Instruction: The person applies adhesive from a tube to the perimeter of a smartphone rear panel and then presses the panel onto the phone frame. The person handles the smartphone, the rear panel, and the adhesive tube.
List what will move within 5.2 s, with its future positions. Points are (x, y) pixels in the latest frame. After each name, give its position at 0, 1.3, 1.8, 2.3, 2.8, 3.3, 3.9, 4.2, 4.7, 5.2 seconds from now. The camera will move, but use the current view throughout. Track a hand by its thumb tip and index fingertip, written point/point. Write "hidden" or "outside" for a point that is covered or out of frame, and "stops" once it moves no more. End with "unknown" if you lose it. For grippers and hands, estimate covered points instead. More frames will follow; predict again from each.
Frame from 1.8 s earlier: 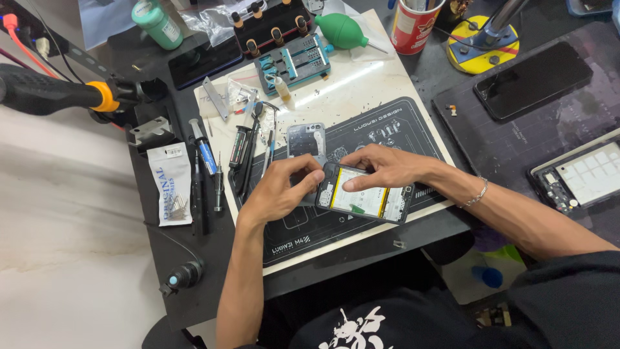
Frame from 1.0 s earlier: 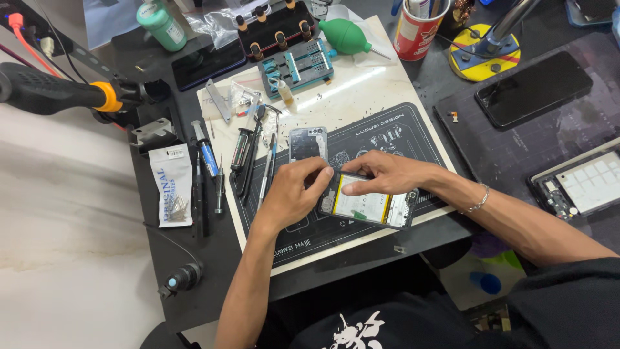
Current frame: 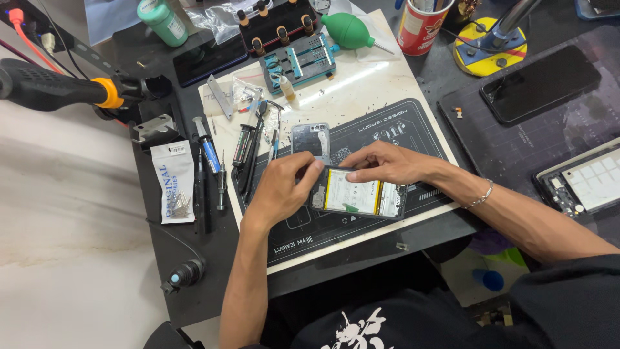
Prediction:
open smartphone with exposed battery: (356, 193) (344, 173) (346, 171) (345, 176) (335, 170) (343, 173) (344, 174) (346, 176) (346, 181) (348, 184)
left hand: (320, 164)/(312, 170) (312, 167)/(309, 172) (320, 171)/(316, 184) (326, 169)/(323, 173) (318, 163)/(317, 165) (327, 169)/(323, 173) (329, 171)/(325, 173) (330, 171)/(325, 174) (334, 169)/(319, 177) (337, 171)/(323, 174)
right hand: (351, 179)/(341, 173) (361, 165)/(346, 142) (362, 166)/(341, 135) (356, 166)/(339, 143) (361, 156)/(342, 134) (353, 144)/(345, 133) (376, 134)/(372, 136) (378, 149)/(393, 151) (376, 136)/(383, 130) (372, 171)/(371, 146)

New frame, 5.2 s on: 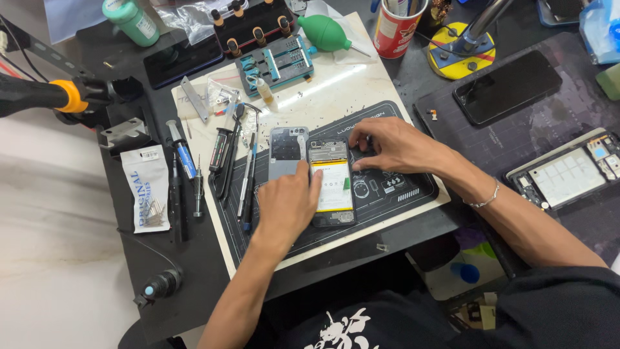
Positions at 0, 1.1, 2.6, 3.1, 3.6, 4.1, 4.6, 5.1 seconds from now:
white and purple adhesive tube: hidden hidden outside outside outside outside (371, 16) (313, 133)
left hand: (320, 172)/(305, 175) (313, 168)/(310, 138) (316, 109)/(315, 110) outside outside outside outside (274, 138)/(267, 136)
right hand: (355, 171)/(353, 145) (351, 176)/(342, 131) (392, 99)/(396, 100) outside (406, 4)/outside outside (377, 47)/outside (328, 160)/(317, 129)

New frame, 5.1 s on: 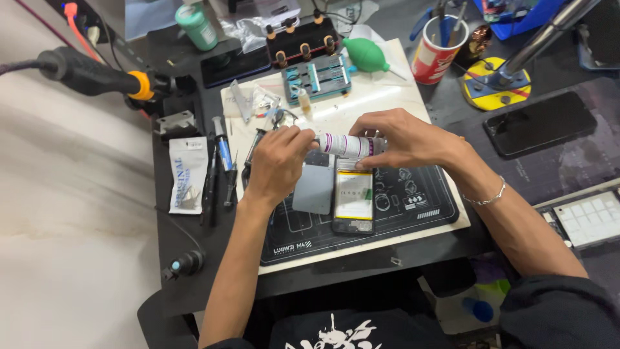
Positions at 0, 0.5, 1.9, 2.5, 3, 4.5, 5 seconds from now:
white and purple adhesive tube: (349, 145) (324, 152) (329, 136) (324, 143) (320, 147) (324, 145) (304, 155)
left hand: (316, 145)/(310, 141) (293, 158)/(289, 160) (273, 161)/(269, 163) (282, 161)/(275, 150) (280, 159)/(274, 157) (259, 149)/(259, 151) (303, 172)/(296, 150)
right hand: (362, 170)/(355, 141) (340, 169)/(333, 142) (348, 139)/(334, 118) (339, 154)/(328, 127) (336, 160)/(323, 133) (339, 155)/(324, 131) (325, 160)/(304, 138)

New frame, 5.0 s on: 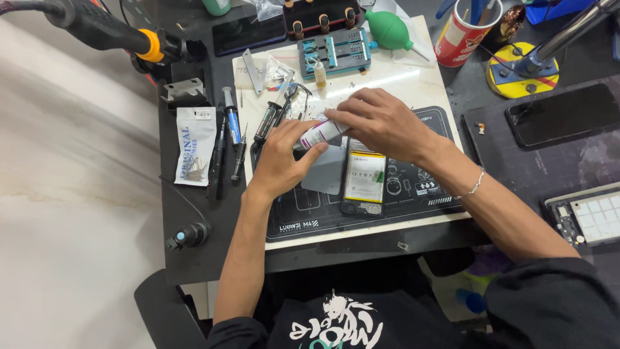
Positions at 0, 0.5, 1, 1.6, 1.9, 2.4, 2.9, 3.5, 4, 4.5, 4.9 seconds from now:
gray phone rear panel: (325, 171) (325, 171) (322, 151) (320, 143) (310, 146) (307, 145) (305, 144) (308, 147) (304, 146) (294, 143) (298, 146)
white and purple adhesive tube: (322, 133) (289, 98) (300, 100) (298, 95) (298, 95) (295, 92) (290, 91) (291, 94) (290, 96) (278, 93) (287, 93)
left hand: (324, 148)/(317, 125) (288, 117)/(292, 123) (295, 121)/(297, 125) (292, 119)/(292, 120) (291, 120)/(293, 122) (287, 117)/(289, 113) (282, 117)/(284, 114) (283, 118)/(284, 114) (282, 118)/(283, 112) (272, 116)/(272, 110) (278, 119)/(279, 110)
right hand: (346, 137)/(327, 112) (356, 113)/(361, 94) (349, 124)/(347, 103) (341, 111)/(337, 100) (336, 112)/(329, 101) (326, 160)/(322, 105) (328, 138)/(325, 139) (328, 135)/(326, 141) (332, 145)/(322, 140) (327, 139)/(316, 121) (325, 133)/(318, 140)

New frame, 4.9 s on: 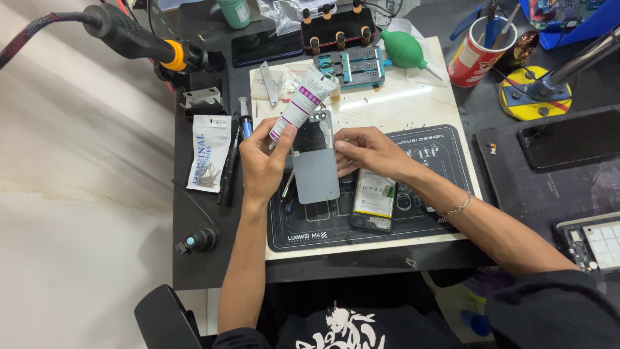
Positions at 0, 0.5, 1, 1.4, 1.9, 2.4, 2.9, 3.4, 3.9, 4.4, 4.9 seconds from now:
gray phone rear panel: (314, 158) (301, 143) (299, 149) (304, 146) (317, 153) (329, 156) (324, 165) (321, 174) (301, 169) (315, 167) (305, 170)
white and purple adhesive tube: (301, 105) (269, 92) (274, 98) (283, 96) (301, 100) (285, 91) (262, 91) (283, 120) (256, 120) (267, 123) (256, 124)
left hand: (292, 129)/(293, 120) (266, 120)/(267, 113) (269, 125)/(270, 116) (278, 121)/(275, 110) (290, 128)/(290, 115) (268, 119)/(283, 118) (260, 120)/(277, 113) (302, 137)/(299, 134) (278, 135)/(275, 136) (287, 132)/(284, 136) (278, 136)/(276, 143)
right hand: (336, 144)/(328, 151) (329, 188)/(324, 175) (324, 171)/(324, 179) (317, 186)/(309, 174) (321, 169)/(320, 172) (326, 156)/(319, 152) (321, 154)/(320, 162) (321, 168)/(324, 157) (328, 156)/(325, 151) (348, 114)/(335, 106) (334, 153)/(326, 138)

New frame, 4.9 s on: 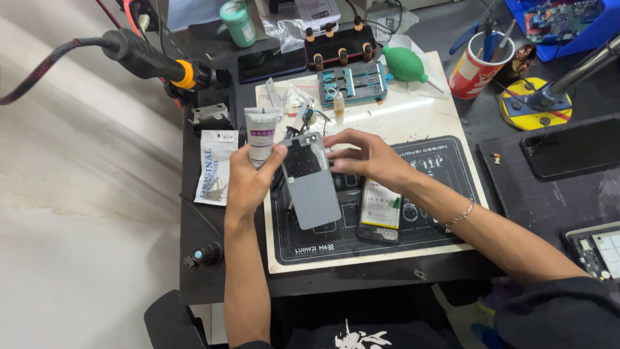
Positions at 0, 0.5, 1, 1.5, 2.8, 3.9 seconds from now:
gray phone rear panel: (309, 180) (310, 177) (317, 188) (310, 181) (334, 196) (332, 199)
white and purple adhesive tube: (261, 137) (260, 133) (282, 140) (261, 139) (304, 147) (309, 152)
left hand: (283, 147)/(280, 155) (283, 145)/(282, 151) (299, 152)/(297, 155) (286, 148)/(285, 153) (322, 152)/(320, 152) (326, 154)/(320, 149)
right hand: (338, 163)/(329, 148) (334, 158)/(331, 147) (335, 164)/(328, 145) (339, 163)/(334, 147) (354, 176)/(337, 173) (356, 166)/(349, 179)

